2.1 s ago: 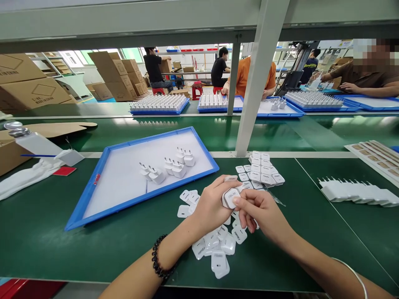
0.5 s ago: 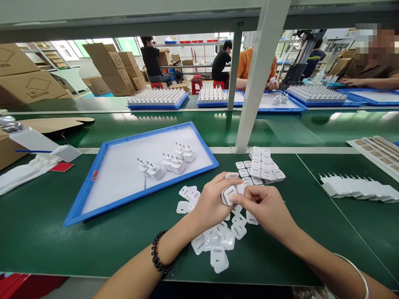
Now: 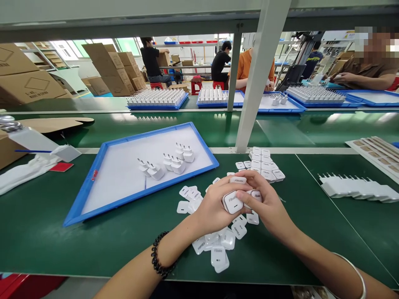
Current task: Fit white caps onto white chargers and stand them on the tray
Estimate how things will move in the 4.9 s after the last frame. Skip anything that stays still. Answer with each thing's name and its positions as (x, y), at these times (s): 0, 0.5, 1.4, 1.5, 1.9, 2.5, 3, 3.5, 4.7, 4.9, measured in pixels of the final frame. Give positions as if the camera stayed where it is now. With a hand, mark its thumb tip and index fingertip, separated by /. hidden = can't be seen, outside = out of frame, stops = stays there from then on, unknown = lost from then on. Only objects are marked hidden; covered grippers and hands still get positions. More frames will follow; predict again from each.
pair of white chargers: (241, 200) (241, 202) (175, 164) (163, 168) (118, 181) (120, 184) stops
pair of white chargers: (334, 187) (334, 187) (334, 187) (334, 187) (334, 187) (344, 179) (287, 183) (230, 206) (230, 199) (229, 201)
small stack of white caps: (238, 179) (238, 181) hidden hidden hidden hidden hidden (228, 182) (228, 179) (226, 179)
white printed cap: hidden hidden hidden hidden hidden hidden hidden hidden (246, 180) (248, 172)
left hand: (255, 209)/(254, 192) (252, 210)/(255, 195) (165, 175)/(180, 161) (127, 176)/(140, 170) (166, 170)/(158, 170) (174, 166)/(180, 166) (253, 206)/(255, 174) (246, 217)/(247, 195) (247, 213)/(244, 191) (245, 210)/(243, 187)
right hand: (236, 191)/(236, 178) (228, 214)/(231, 178) (237, 180)/(236, 165) (238, 181)/(233, 170) (234, 180)/(229, 176) (312, 176)/(339, 166) (278, 188)/(290, 168) (235, 182)/(232, 172) (241, 174)/(249, 181) (246, 168)/(254, 171)

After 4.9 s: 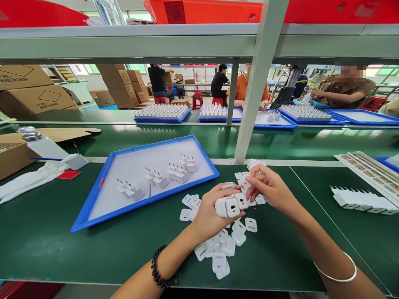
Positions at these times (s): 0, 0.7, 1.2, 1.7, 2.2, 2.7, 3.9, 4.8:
small stack of white caps: (228, 186) (218, 182) (218, 184) (222, 187) (223, 186) (222, 186) (225, 183) (237, 192)
white printed cap: (247, 179) (237, 197) (237, 198) (239, 203) (239, 201) (238, 199) (237, 201) (245, 212)
left hand: (245, 214)/(243, 194) (236, 206)/(234, 186) (236, 208)/(235, 188) (239, 211)/(240, 192) (239, 210)/(239, 191) (238, 210)/(238, 189) (245, 217)/(241, 191) (250, 230)/(248, 205)
right hand: (245, 176)/(253, 180) (240, 198)/(247, 208) (236, 203)/(247, 209) (238, 201)/(255, 211) (238, 199)/(254, 211) (237, 196)/(251, 210) (237, 193)/(256, 210) (239, 187)/(242, 196)

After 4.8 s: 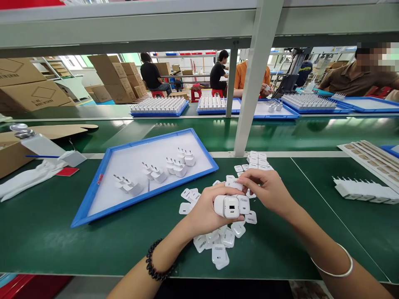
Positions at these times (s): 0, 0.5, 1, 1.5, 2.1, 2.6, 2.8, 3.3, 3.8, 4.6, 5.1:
pair of white chargers: (231, 206) (232, 203) (232, 202) (230, 201) (217, 184) (220, 190) (221, 192) (221, 193) (223, 194) (224, 194) (227, 200)
small stack of white caps: (234, 185) (233, 182) (232, 182) (232, 181) (212, 168) (216, 171) (218, 172) (218, 173) (220, 174) (221, 175) (223, 182)
white printed cap: (243, 205) (244, 203) (242, 198) (242, 200) (227, 180) (230, 181) (231, 183) (231, 184) (233, 185) (234, 188) (236, 193)
white printed cap: hidden hidden hidden (242, 179) (242, 178) (228, 195) (226, 197) (226, 198) (227, 197) (225, 197) (229, 205)
left hand: (248, 223)/(246, 198) (249, 221)/(246, 198) (243, 211)/(243, 195) (247, 217)/(243, 193) (233, 192)/(226, 174) (229, 192)/(229, 176) (231, 193)/(231, 177) (230, 193)/(231, 178) (232, 195)/(233, 179) (236, 197)/(234, 181) (235, 204)/(238, 185)
right hand: (237, 180)/(240, 189) (233, 183)/(241, 185) (235, 180)/(243, 186) (243, 180)/(246, 185) (243, 178)/(247, 179) (233, 193)/(240, 203) (231, 194)/(240, 205) (230, 196)/(240, 205) (228, 196)/(242, 204) (227, 195)/(236, 187) (221, 207)/(229, 173)

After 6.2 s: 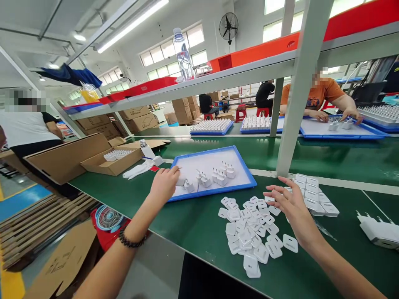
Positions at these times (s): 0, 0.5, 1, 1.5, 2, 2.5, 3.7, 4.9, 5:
pair of white chargers: (378, 232) (378, 232) (384, 224) (339, 180) (276, 207) (273, 217) (259, 196) (262, 201) (261, 200)
small stack of white caps: hidden hidden (194, 141) (275, 183) (274, 190) (273, 198) (257, 183) (260, 187) (259, 187)
right hand: (273, 187)/(278, 176) (273, 184)/(274, 178) (340, 206)/(367, 197) (327, 188)/(347, 167) (271, 213)/(271, 182) (271, 195)/(280, 201) (270, 194)/(281, 206) (263, 199)/(288, 210) (263, 201)/(289, 207)

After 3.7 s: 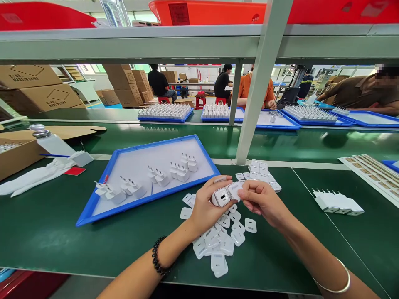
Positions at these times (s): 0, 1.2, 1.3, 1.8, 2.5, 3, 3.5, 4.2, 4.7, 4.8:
pair of white chargers: (225, 195) (228, 199) (228, 199) (230, 209) (239, 220) (229, 200) (223, 196) (224, 199) stops
small stack of white caps: (222, 180) (225, 184) (224, 184) (224, 193) (237, 197) (226, 184) (221, 181) (223, 185) stops
white printed cap: (236, 191) (238, 195) (236, 195) (239, 203) (250, 221) (238, 197) (234, 189) stops
white printed cap: hidden hidden hidden hidden hidden (253, 179) (228, 200) stops
left hand: (237, 200)/(235, 184) (240, 204)/(238, 188) (240, 204)/(238, 188) (240, 213)/(242, 193) (253, 237)/(254, 215) (241, 211)/(241, 190) (232, 198)/(233, 185) stops
right hand: (236, 191)/(247, 201) (230, 198)/(253, 203) (229, 199)/(253, 200) (235, 196)/(245, 202) (233, 194)/(239, 198) (250, 175)/(256, 180) (230, 197)/(236, 213) (228, 199)/(238, 217) (231, 198)/(237, 213) (231, 199)/(238, 213)

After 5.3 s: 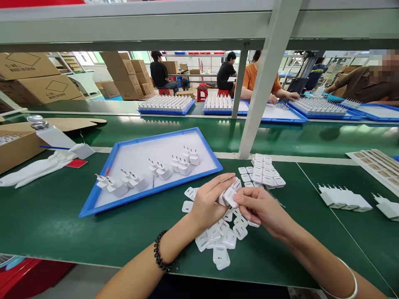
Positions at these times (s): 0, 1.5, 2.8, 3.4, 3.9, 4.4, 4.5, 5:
pair of white chargers: (229, 194) (237, 199) (223, 187) (204, 161) stops
pair of white chargers: (334, 197) (334, 197) (334, 197) (334, 197) (337, 194) (287, 171) (262, 168) (244, 194)
white printed cap: (237, 185) (246, 197) hidden hidden hidden hidden hidden hidden
left hand: (233, 194)/(239, 181) (245, 206)/(247, 190) (222, 187)/(229, 178) (218, 163)/(218, 158) (231, 179)/(241, 168) (238, 195)/(245, 177) (241, 199)/(249, 181) (237, 200)/(245, 193)
right hand: (232, 195)/(241, 210) (226, 205)/(237, 169) (244, 169)/(240, 176) (249, 164)/(246, 168) (304, 175)/(326, 169) (278, 178)/(291, 154) (254, 190)/(259, 158) (236, 208)/(245, 161)

